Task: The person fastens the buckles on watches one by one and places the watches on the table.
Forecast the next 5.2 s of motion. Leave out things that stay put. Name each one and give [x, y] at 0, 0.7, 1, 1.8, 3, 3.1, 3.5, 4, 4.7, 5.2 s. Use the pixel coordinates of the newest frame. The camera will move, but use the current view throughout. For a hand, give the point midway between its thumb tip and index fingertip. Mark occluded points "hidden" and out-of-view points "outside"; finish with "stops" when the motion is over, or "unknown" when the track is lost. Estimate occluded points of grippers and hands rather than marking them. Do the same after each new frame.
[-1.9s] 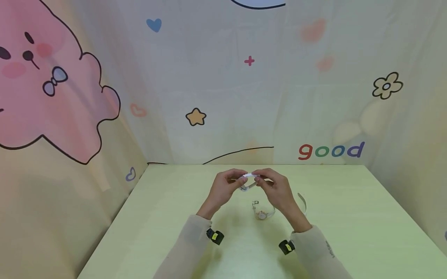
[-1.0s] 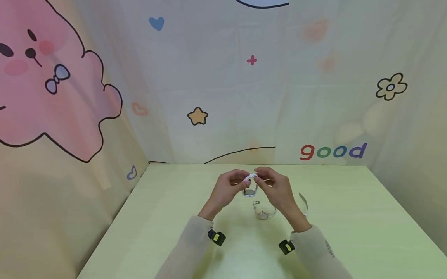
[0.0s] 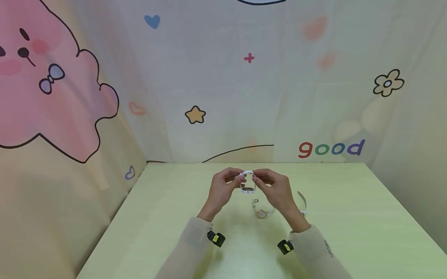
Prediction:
white square-faced watch: [248, 184] [246, 182] [244, 183] [230, 188] [219, 197] [218, 198] [217, 200] stops
left hand: [245, 173] [243, 173] [240, 173] [226, 176] [215, 186] [215, 187] [214, 191] [214, 191] [213, 184] [225, 180]
right hand: [253, 173] [251, 171] [249, 172] [235, 175] [225, 187] [225, 187] [224, 191] [224, 192] [228, 185] [238, 179]

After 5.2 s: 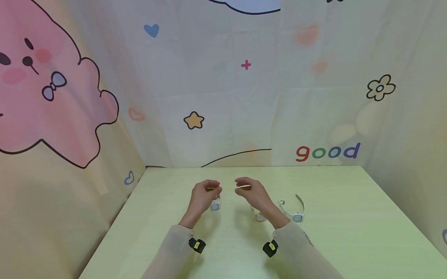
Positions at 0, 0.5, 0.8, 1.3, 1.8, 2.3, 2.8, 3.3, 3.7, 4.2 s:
left hand: [223, 183] [234, 183] [242, 185] [249, 192] [250, 196] [252, 199] [254, 203] [252, 205] [252, 203] [255, 198]
right hand: [236, 182] [250, 180] [259, 181] [267, 187] [269, 194] [269, 199] [268, 201] [268, 204] [268, 203] [264, 203]

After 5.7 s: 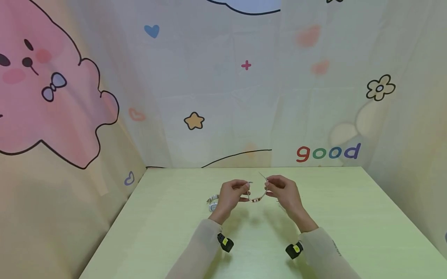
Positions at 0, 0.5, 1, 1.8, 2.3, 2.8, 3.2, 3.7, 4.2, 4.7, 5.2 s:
right hand: [265, 179] [265, 178] [266, 178] [265, 178] [265, 177] [263, 178] [261, 179] [260, 180] stops

